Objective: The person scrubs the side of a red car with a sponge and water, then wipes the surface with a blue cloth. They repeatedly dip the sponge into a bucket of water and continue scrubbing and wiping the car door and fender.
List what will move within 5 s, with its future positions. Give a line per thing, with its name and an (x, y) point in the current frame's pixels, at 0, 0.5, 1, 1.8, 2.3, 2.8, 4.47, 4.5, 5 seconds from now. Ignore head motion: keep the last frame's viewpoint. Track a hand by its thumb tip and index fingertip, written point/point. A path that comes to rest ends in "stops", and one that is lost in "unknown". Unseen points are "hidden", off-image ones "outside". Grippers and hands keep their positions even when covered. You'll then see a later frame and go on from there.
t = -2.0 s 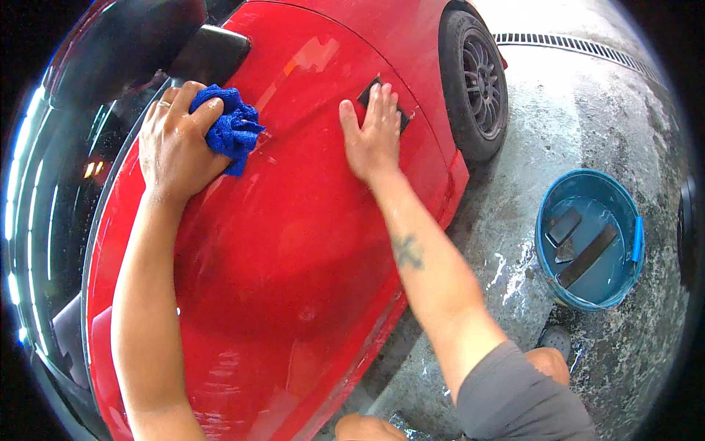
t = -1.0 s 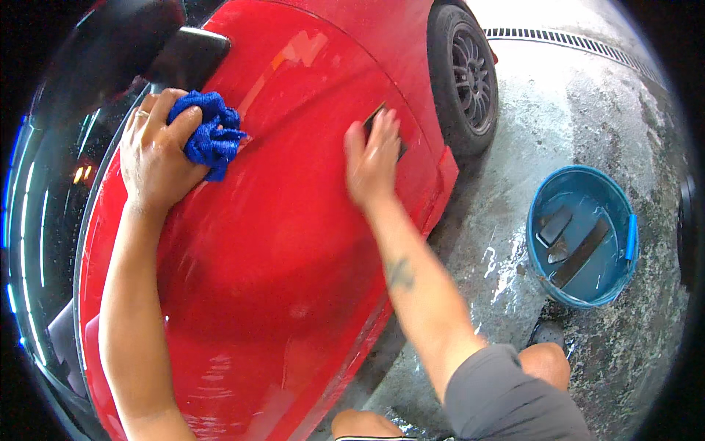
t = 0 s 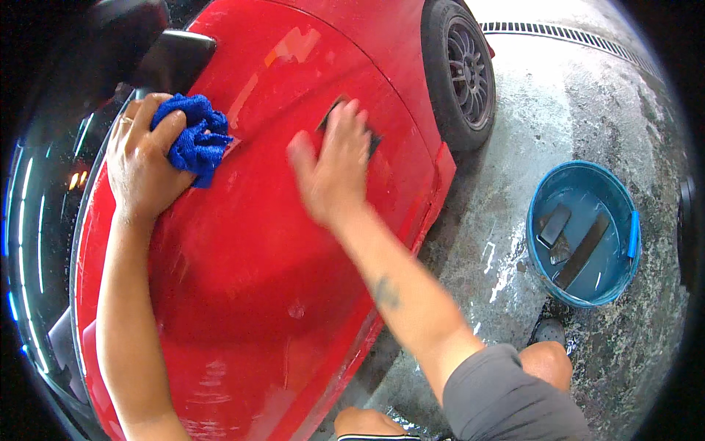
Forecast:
blue microfiber cloth: (197, 137) (197, 137) (197, 133) (198, 123) (193, 122) (190, 124) (190, 135) stops
thin black sanding sponge: (348, 129) (320, 182) (333, 211) (403, 147) (401, 165) (397, 202) (390, 224) (384, 236) (364, 259)
left hand: (188, 145)/(179, 121) (191, 144)/(179, 123) (191, 141)/(181, 113) (184, 132)/(178, 101) (182, 127)/(177, 93) (174, 130)/(172, 95) (180, 140)/(171, 112) stops
right hand: (288, 149)/(344, 109) (266, 222)/(314, 168) (285, 243)/(332, 194) (365, 158)/(395, 132) (371, 178)/(401, 155) (379, 196)/(404, 180) (369, 226)/(397, 200) (363, 237)/(391, 210) (338, 260)/(373, 228)

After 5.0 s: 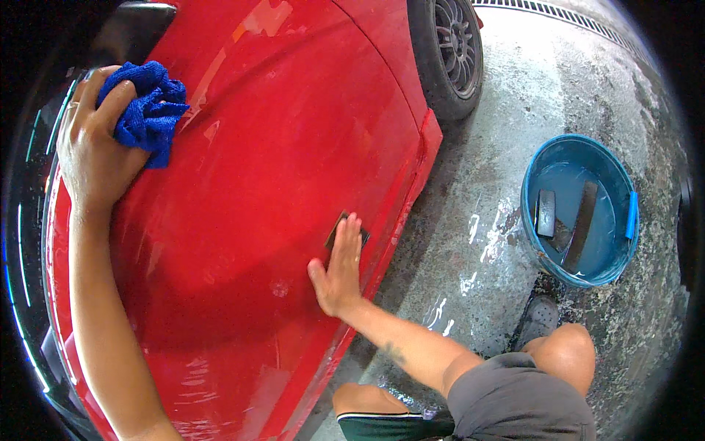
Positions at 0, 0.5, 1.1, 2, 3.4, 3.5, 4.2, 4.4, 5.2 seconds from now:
blue microfiber cloth: (149, 109) (148, 110) (146, 110) (187, 87) (193, 82) (183, 87) (193, 76) stops
thin black sanding sponge: (347, 236) (332, 238) (361, 161) (329, 185) (286, 211) (314, 130) (358, 57) (320, 99) (370, 79)
left hand: (137, 116)/(128, 86) (138, 117)/(127, 88) (136, 118)/(128, 84) (170, 99)/(170, 63) (180, 91)/(200, 33) (180, 88)/(199, 30) (184, 85)/(203, 24) (179, 87)/(201, 30) (187, 89)/(195, 38)
right hand: (319, 239)/(355, 202) (299, 256)/(335, 210) (327, 176)/(363, 141) (288, 205)/(332, 153) (235, 241)/(278, 174) (266, 155)/(319, 104) (302, 59)/(349, 33) (248, 134)/(303, 85) (321, 94)/(357, 62)

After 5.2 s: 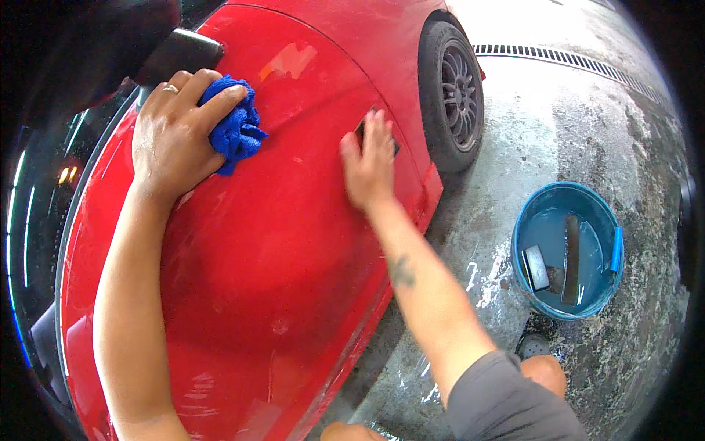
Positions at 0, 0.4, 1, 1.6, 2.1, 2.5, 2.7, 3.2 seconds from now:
blue microfiber cloth: (233, 125) (241, 128) (285, 97) (272, 103) (272, 100) (272, 100) (280, 96) (278, 98)
thin black sanding sponge: (377, 138) (317, 256) (395, 169) (368, 124) (377, 122) (354, 279) (412, 192) (414, 194)
left hand: (224, 131)/(238, 89) (248, 139)/(253, 100) (267, 99)/(281, 67) (261, 98)/(272, 70) (257, 95)/(265, 68) (253, 92)/(265, 65) (263, 92)/(275, 65) (267, 91)/(275, 63)
right hand: (334, 149)/(366, 121) (281, 287)/(306, 242) (358, 176)/(386, 147) (337, 134)/(367, 105) (339, 134)/(370, 105) (325, 285)/(358, 256) (385, 194)/(409, 183) (391, 195)/(414, 184)

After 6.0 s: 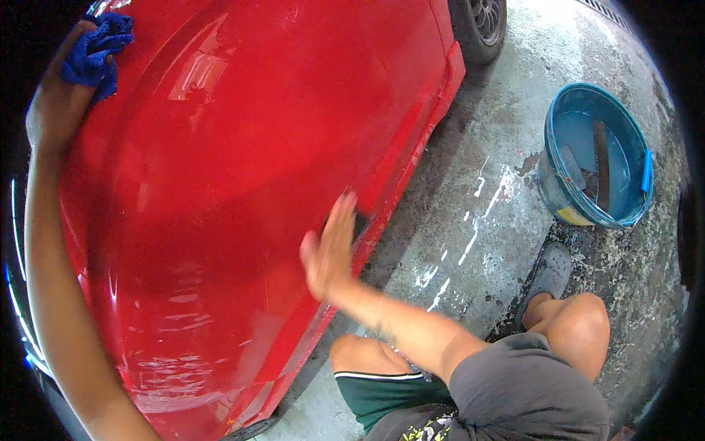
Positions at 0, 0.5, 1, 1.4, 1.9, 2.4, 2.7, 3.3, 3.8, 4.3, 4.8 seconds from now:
blue microfiber cloth: hidden hidden (118, 40) (107, 42) (109, 42) (111, 42) (110, 48) (108, 51) (109, 54) (116, 49) (112, 50)
thin black sanding sponge: (348, 223) (345, 202) (352, 168) (411, 60) (419, 55) (396, 45) (282, 233) (315, 126) (287, 130) (259, 136) (246, 118)
right hand: (313, 231)/(352, 195) (298, 218)/(343, 177) (287, 188)/(339, 143) (369, 55)/(398, 47) (375, 43)/(408, 38) (340, 49)/(382, 31) (241, 271)/(270, 208) (254, 157)/(298, 97) (229, 169)/(270, 102) (208, 198)/(228, 116) (197, 180)/(217, 97)

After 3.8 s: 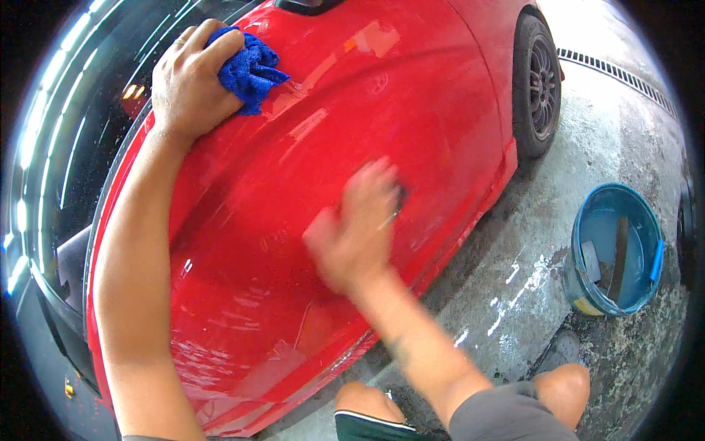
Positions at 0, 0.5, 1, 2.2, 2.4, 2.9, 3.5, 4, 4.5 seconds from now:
blue microfiber cloth: (250, 69) (260, 69) (256, 68) (264, 62) (261, 65) (259, 66) (251, 69) (244, 69) (252, 71)
thin black sanding sponge: (379, 195) (358, 194) (352, 176) (367, 135) (289, 192) (294, 205) (404, 103) (416, 112) (403, 152)
left hand: (246, 69)/(245, 40) (266, 75)/(268, 38) (263, 71)/(261, 42) (271, 65)/(262, 39) (261, 72)/(259, 42) (270, 68)/(256, 43) (268, 67)/(253, 43) (257, 65)/(240, 49) (257, 71)/(242, 52)
right hand: (326, 211)/(369, 167) (302, 227)/(338, 169) (297, 211)/(333, 151) (275, 190)/(316, 122) (259, 259)/(261, 186) (265, 263)/(270, 193) (351, 138)/(381, 87) (362, 142)/(396, 98) (350, 179)/(387, 130)

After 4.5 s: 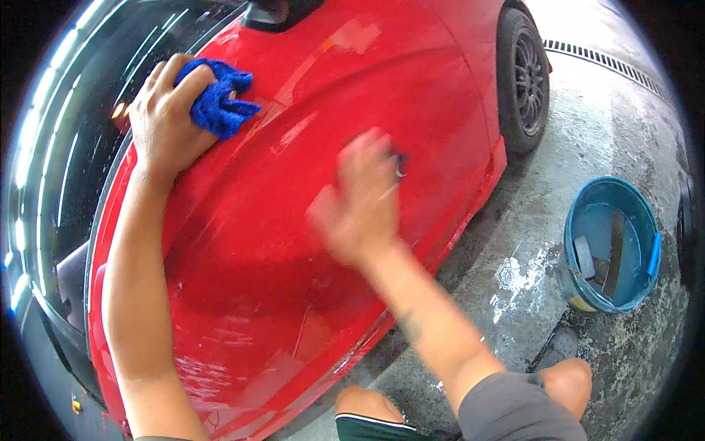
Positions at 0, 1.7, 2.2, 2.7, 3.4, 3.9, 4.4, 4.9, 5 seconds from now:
blue microfiber cloth: (221, 98) (281, 54) hidden hidden (352, 93) (578, 257) (568, 246) (607, 247) (630, 238)
thin black sanding sponge: (377, 164) (454, 139) (461, 154) (609, 194) hidden hidden hidden hidden hidden
left hand: (226, 97)/(210, 80) (259, 51)/(254, 23) unknown
right hand: (325, 196)/(359, 144) (420, 138)/(447, 119) (457, 138)/(468, 136) (617, 187)/(619, 168) (598, 266)/(594, 256) (599, 245)/(594, 239) (582, 242)/(580, 234) (594, 271)/(592, 272) (613, 276)/(610, 276)

